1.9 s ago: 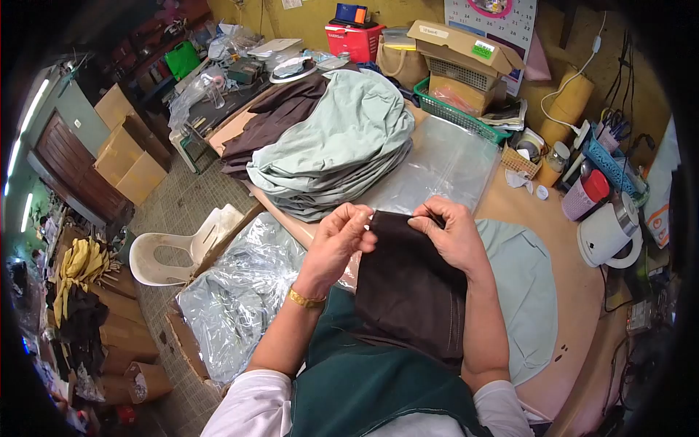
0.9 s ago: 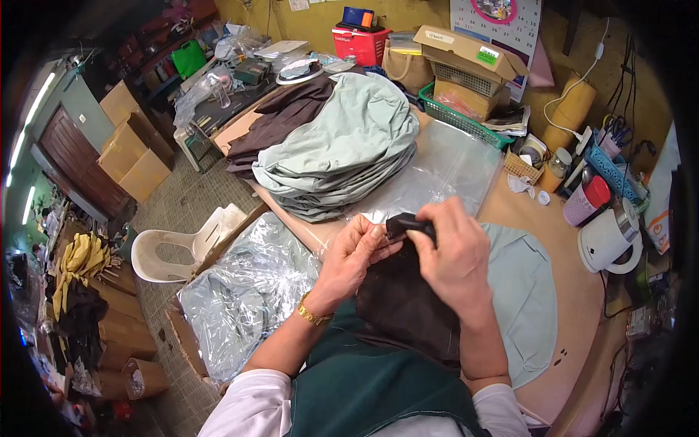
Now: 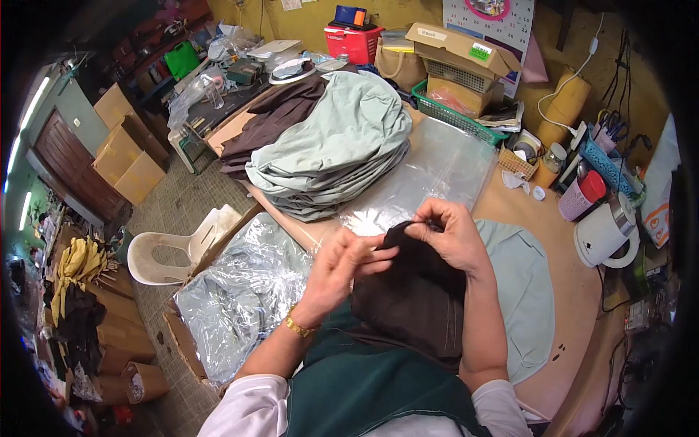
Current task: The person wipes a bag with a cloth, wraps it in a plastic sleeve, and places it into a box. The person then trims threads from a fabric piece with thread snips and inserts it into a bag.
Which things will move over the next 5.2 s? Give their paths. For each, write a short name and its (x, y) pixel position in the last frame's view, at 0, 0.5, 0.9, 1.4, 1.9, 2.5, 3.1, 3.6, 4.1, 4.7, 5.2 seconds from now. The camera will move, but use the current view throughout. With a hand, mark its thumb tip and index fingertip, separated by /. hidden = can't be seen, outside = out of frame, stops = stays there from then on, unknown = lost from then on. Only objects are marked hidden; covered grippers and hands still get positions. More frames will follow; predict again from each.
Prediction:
dark brown fabric piece: (408, 293) (405, 297) (403, 302) (402, 309) (412, 315) (411, 285) (409, 288) (440, 296) (443, 305) stops
black thread snips: (433, 225) (411, 232) (407, 232) (412, 249) (429, 248) (453, 239) (392, 213) (500, 244) (509, 262) (494, 263) (493, 259)
left hand: (359, 238)/(366, 248) (373, 221)/(378, 218) (361, 220)/(370, 230) (389, 232)/(392, 244) (409, 245)/(406, 254) outside (236, 424)/(164, 372) (357, 190)/(367, 198) (431, 260)/(425, 265) (455, 259)/(451, 232) (433, 240)/(434, 249)
right hand: (404, 238)/(412, 232) (397, 242)/(412, 231) (400, 240)/(409, 227) (416, 262)/(422, 245) (427, 252)/(438, 241) (432, 238)/(444, 224) (385, 216)/(394, 204) (482, 235)/(483, 256) (490, 251)/(492, 272) (474, 253)/(473, 266) (468, 254)/(470, 257)

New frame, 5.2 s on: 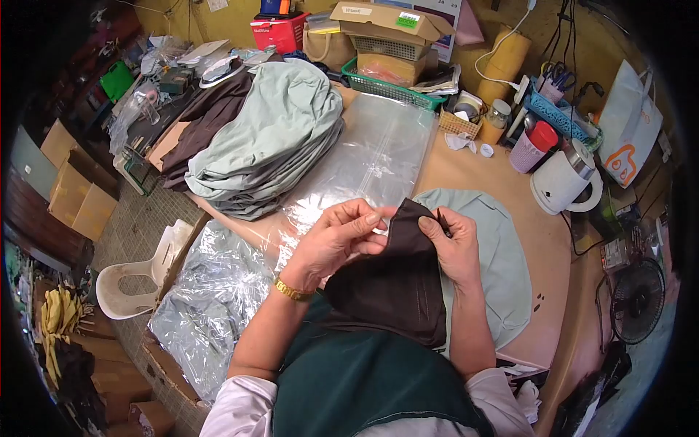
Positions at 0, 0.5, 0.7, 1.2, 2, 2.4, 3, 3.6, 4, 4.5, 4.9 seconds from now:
dark brown fabric piece: (395, 277) (392, 284) (385, 283) (376, 290) (385, 272) (387, 277) (377, 288) (389, 272) (384, 269) (393, 270) (386, 275)
black thread snips: (443, 223) (433, 227) (421, 214) (388, 222) (437, 204) (434, 204) (386, 219) (428, 185) (428, 190) (447, 189) (440, 194)
left hand: (374, 214)/(377, 223) (373, 217)/(375, 227) (357, 210)/(362, 220) (362, 219)/(364, 228) (373, 220)/(369, 216) (347, 208)/(358, 222) (352, 209)/(362, 223) (284, 179)/(280, 172) (377, 209)/(374, 208) (274, 179)/(286, 192) (386, 225)/(384, 218)
right hand: (415, 222)/(418, 225) (406, 228)/(420, 196) (404, 222)/(421, 196) (398, 231)/(403, 230) (411, 196)/(418, 203) (408, 200)/(414, 200) (390, 229)/(399, 218) (400, 188)/(405, 195) (398, 190)/(406, 199) (418, 184)/(424, 195) (410, 189)/(419, 202)

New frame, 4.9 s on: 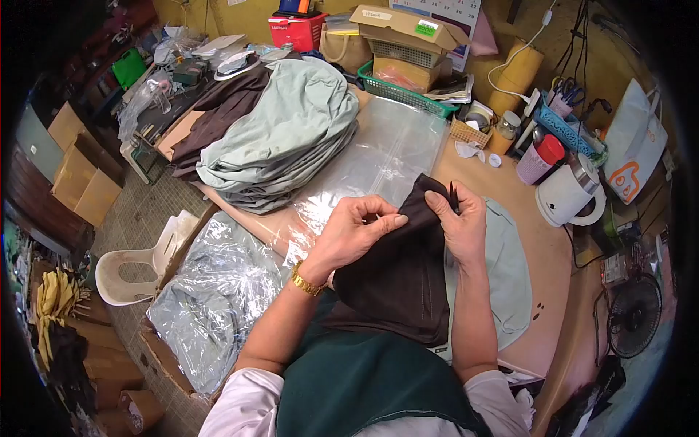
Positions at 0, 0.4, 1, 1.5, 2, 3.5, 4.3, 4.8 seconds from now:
black thread snips: (453, 198) (463, 195) (471, 197) (484, 198) (476, 198) (476, 202) (489, 200) (460, 206)
left hand: (400, 224)/(397, 217) (357, 202)/(357, 210) (243, 184)/(223, 168) (340, 215)/(339, 220) (335, 211)/(327, 173) (389, 238)/(391, 231) (261, 195)/(268, 201) (288, 190)/(281, 159)
right hand: (426, 191)/(433, 204) (437, 186)/(445, 203) (447, 187)/(453, 203) (462, 184)/(463, 196) (455, 187)/(458, 201) (455, 190)/(460, 206) (470, 188)/(470, 192) (439, 197)/(438, 203)

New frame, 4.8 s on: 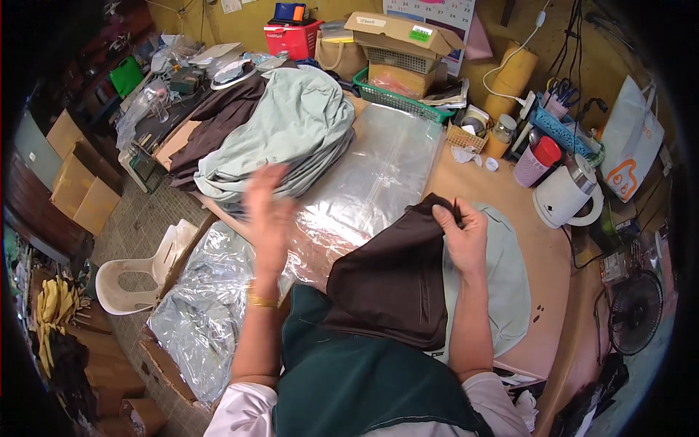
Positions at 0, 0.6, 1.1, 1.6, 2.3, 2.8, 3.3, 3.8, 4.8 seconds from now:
dark brown fabric piece: (393, 280) (408, 280) (404, 289) (406, 288) (410, 291) (400, 282) (413, 269) (419, 262) (405, 264)
black thread snips: (457, 213) (458, 222) (446, 233) (457, 217) (458, 222) (445, 225) (501, 177) (464, 212) (386, 233)
left hand: (286, 202)/(278, 170) (316, 171)/(320, 166) (407, 207)/(411, 215) (395, 197)/(409, 207) (399, 198)/(406, 217) (400, 209)/(397, 181) (388, 230)/(388, 216) (380, 239)/(372, 243) (357, 230)/(356, 244)
right hand: (436, 205)/(435, 211) (437, 213)/(440, 224) (422, 225)/(424, 227) (440, 218)/(453, 206) (428, 222)/(443, 218) (427, 214)/(430, 215) (481, 169)/(477, 165) (463, 215)/(462, 203) (383, 237)/(387, 225)

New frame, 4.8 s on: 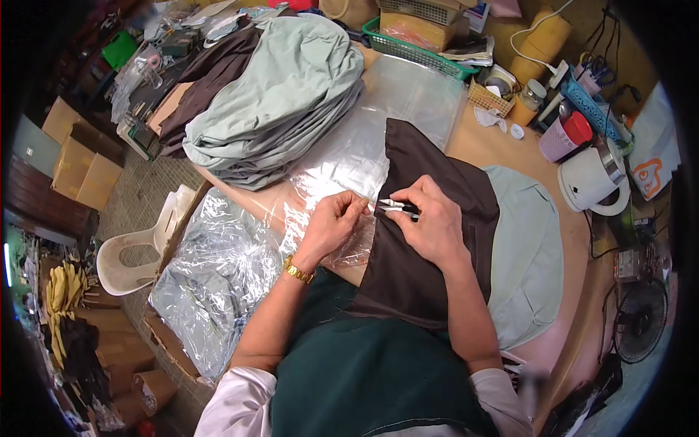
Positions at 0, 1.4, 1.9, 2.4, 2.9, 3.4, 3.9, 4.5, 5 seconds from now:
dark brown fabric piece: (421, 246) (417, 234) (415, 239) (415, 239) (415, 239) (443, 214) (450, 228) (454, 212) (456, 206)
black thread snips: (400, 206) (430, 183) (411, 196) (406, 201) (416, 191) (459, 158) (449, 179) (461, 165) (456, 183)
left hand: (365, 201)/(364, 216) (362, 195)/(360, 208) (354, 185)/(362, 194) (360, 185)/(369, 197) (331, 176)/(340, 187) (391, 215)/(378, 222) (431, 200)/(413, 180) (392, 231)/(376, 211) (377, 256)/(364, 263)
right hand: (396, 211)/(401, 197) (415, 183)/(430, 169) (409, 201)/(417, 188) (405, 211)/(419, 201) (410, 200)/(426, 183) (449, 154)/(462, 154) (445, 172)/(454, 174) (456, 162)/(452, 172) (453, 176)/(445, 187)

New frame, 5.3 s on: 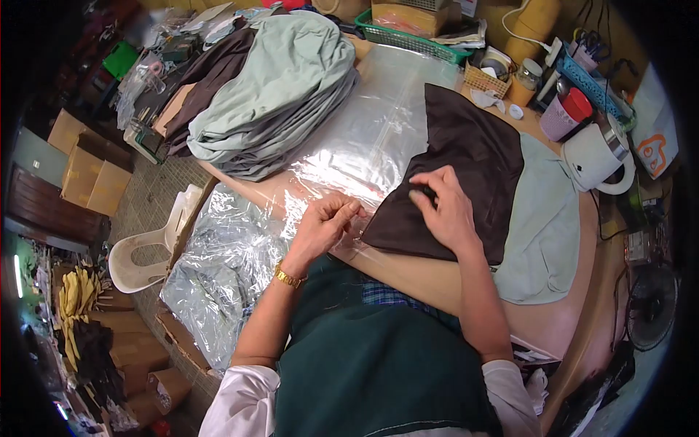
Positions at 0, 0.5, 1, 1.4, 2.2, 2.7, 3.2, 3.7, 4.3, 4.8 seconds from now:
dark brown fabric piece: (457, 175) (457, 175) (461, 175) (470, 166) (464, 164) (455, 164) (446, 176) (452, 179) (439, 173) (439, 190)
black thread snips: (428, 192) (388, 215) (397, 198) (436, 186) (406, 207) (439, 175) (455, 158) (463, 157) (519, 125) (534, 137)
left hand: (356, 204)/(359, 217) (363, 209)/(366, 221) (330, 188)/(334, 207) (397, 202)/(389, 189) (370, 195)/(381, 197) (344, 207)/(362, 215) (408, 152)/(410, 126) (281, 272)/(272, 261) (316, 219)/(310, 205) (347, 219)/(345, 199)
right hand: (413, 194)/(420, 181) (391, 219)/(404, 211) (392, 207)/(401, 195) (416, 178)/(428, 182) (402, 208)/(410, 200) (442, 186)/(458, 170) (457, 161)/(461, 145) (465, 163)/(468, 143) (503, 130)/(510, 124) (459, 123)/(465, 120)

